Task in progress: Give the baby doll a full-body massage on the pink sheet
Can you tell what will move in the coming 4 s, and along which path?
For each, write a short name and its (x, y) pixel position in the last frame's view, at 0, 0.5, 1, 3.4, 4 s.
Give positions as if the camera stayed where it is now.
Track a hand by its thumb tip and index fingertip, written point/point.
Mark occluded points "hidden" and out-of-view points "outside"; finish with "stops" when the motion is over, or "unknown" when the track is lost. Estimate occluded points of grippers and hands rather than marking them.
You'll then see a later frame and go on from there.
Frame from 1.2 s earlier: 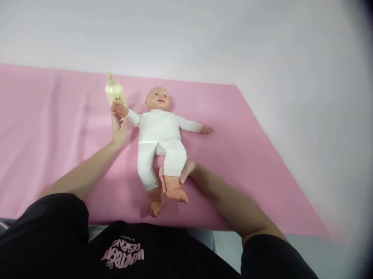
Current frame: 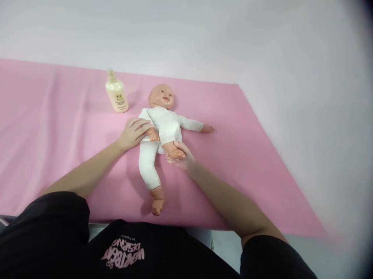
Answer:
left hand: (147, 133)/(152, 127) (147, 133)/(152, 127) (144, 128)/(146, 120) (126, 113)/(125, 105) (147, 135)/(153, 126)
right hand: (170, 140)/(162, 148) (170, 140)/(164, 149) (173, 144)/(164, 149) (179, 165)/(164, 166) (176, 137)/(168, 146)

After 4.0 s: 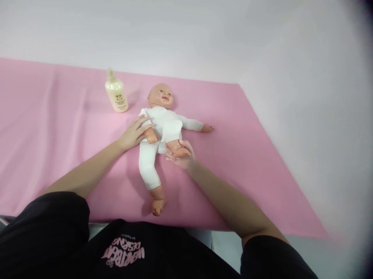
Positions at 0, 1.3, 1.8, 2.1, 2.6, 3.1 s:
left hand: (147, 134)/(153, 126) (133, 119)/(132, 106) (112, 109)/(119, 107) (114, 109)/(120, 107) (146, 131)/(147, 119) (146, 132)/(153, 126)
right hand: (176, 136)/(168, 146) (178, 156)/(160, 159) (187, 198)/(166, 193) (192, 196)/(169, 191) (189, 149)/(172, 154) (175, 139)/(164, 146)

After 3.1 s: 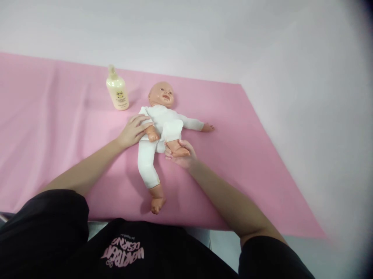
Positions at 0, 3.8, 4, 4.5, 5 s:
left hand: (147, 131)/(153, 125) (119, 108)/(121, 102) (124, 108)/(123, 104) (144, 127)/(144, 118) (145, 131)/(153, 123)
right hand: (176, 138)/(165, 145) (179, 181)/(162, 174) (183, 177)/(163, 173) (186, 154)/(168, 157) (174, 137)/(165, 144)

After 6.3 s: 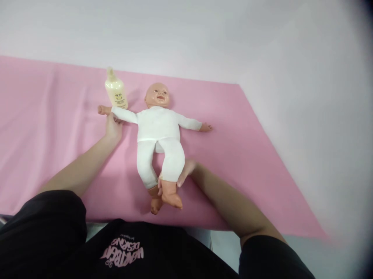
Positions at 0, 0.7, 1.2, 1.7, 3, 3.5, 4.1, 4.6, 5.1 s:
left hand: (113, 111)/(116, 108) (111, 109)/(113, 106) (147, 132)/(149, 123) (146, 133)/(153, 127) (149, 137)/(155, 134) (137, 123)/(135, 108) (112, 109)/(111, 105) (126, 114)/(119, 104) (145, 134)/(152, 129)

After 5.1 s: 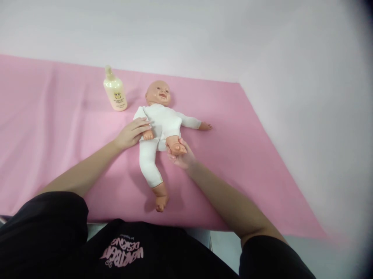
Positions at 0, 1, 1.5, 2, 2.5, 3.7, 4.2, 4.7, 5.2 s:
left hand: (145, 133)/(152, 128) (119, 109)/(110, 101) (145, 131)/(151, 127) (132, 119)/(128, 106) (116, 110)/(105, 102) (131, 114)/(130, 103) (108, 113)/(102, 107) (114, 111)/(104, 103) (125, 117)/(116, 105)
right hand: (173, 135)/(166, 143) (184, 184)/(165, 178) (172, 139)/(163, 145) (177, 157)/(161, 160) unknown

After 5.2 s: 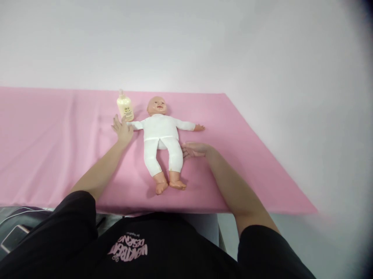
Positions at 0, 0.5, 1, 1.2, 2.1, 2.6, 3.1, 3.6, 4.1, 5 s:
left hand: (133, 126)/(126, 117) (156, 138)/(155, 128) (157, 142)/(147, 129) (159, 151)/(144, 136) (150, 167)/(152, 172) (156, 127)/(161, 133) (158, 159)/(165, 163) (149, 185)/(155, 183) (142, 149)/(152, 160) (145, 171)/(156, 174)
right hand: (180, 145)/(176, 151) (192, 124)/(189, 123) (193, 120)/(191, 118) (191, 121)/(191, 117) (187, 119)/(195, 110) (171, 131)/(169, 125) unknown

